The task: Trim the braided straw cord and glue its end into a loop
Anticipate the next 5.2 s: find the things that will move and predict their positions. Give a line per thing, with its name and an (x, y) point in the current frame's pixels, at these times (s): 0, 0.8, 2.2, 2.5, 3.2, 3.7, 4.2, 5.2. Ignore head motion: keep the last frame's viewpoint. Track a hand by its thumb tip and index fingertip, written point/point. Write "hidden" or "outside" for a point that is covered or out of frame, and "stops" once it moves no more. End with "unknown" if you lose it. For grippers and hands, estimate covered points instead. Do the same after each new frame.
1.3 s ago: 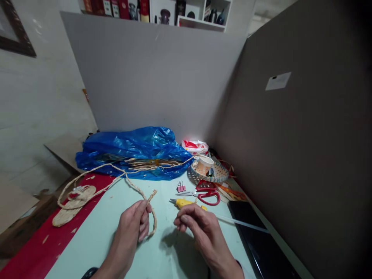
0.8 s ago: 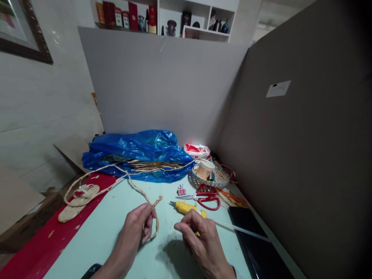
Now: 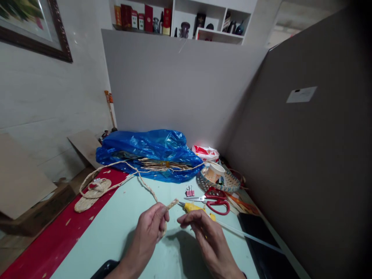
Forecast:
braided straw cord: (146, 187) (158, 190) (156, 190) (151, 191) (154, 194) (153, 196) (150, 196) (151, 200)
left hand: (168, 204)/(169, 217) (182, 228)/(182, 227) (180, 225)/(180, 230) (175, 228)/(174, 230) (179, 228)/(179, 228) (178, 229)/(181, 225) (177, 224)/(178, 216) (179, 236)/(180, 209)
right hand: (192, 221)/(184, 227) (196, 219)/(196, 221) (197, 221)/(207, 210) (195, 229)/(202, 225) (185, 255)/(178, 256) (192, 253)/(183, 244) (190, 244)/(179, 229) (187, 231)/(184, 225)

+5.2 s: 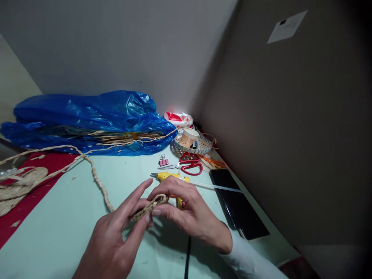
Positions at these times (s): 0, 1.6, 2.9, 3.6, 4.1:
braided straw cord: (99, 183) (102, 173) (105, 175) (89, 173) (90, 177)
left hand: (148, 212)/(149, 182) (132, 210)/(156, 188) (127, 210)/(152, 194) (136, 210)/(145, 196) (136, 210)/(144, 206)
right hand: (152, 209)/(152, 201) (163, 196)/(162, 189) (163, 201)/(158, 199) (163, 202)/(163, 198) (160, 206)/(160, 203)

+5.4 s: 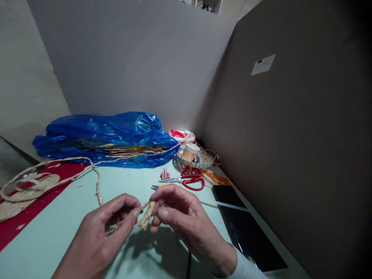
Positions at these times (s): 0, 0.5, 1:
braided straw cord: (98, 186) (108, 185) (96, 172)
right hand: (157, 214)/(152, 202) (177, 177)/(171, 190) (177, 187)/(182, 199)

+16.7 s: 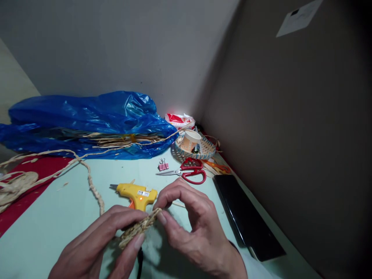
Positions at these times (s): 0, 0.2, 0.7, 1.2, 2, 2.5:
braided straw cord: (91, 183) (91, 183) (91, 185) (88, 184) (81, 187) (80, 183)
left hand: (134, 231)/(140, 216) (139, 235)/(144, 220) (135, 229)/(141, 229) (132, 224)/(140, 226) unknown
right hand: (157, 212)/(159, 215) (157, 213)/(158, 215) (151, 218)/(149, 222) (147, 221)/(149, 222) (146, 234)/(143, 241) (157, 218)/(153, 225)

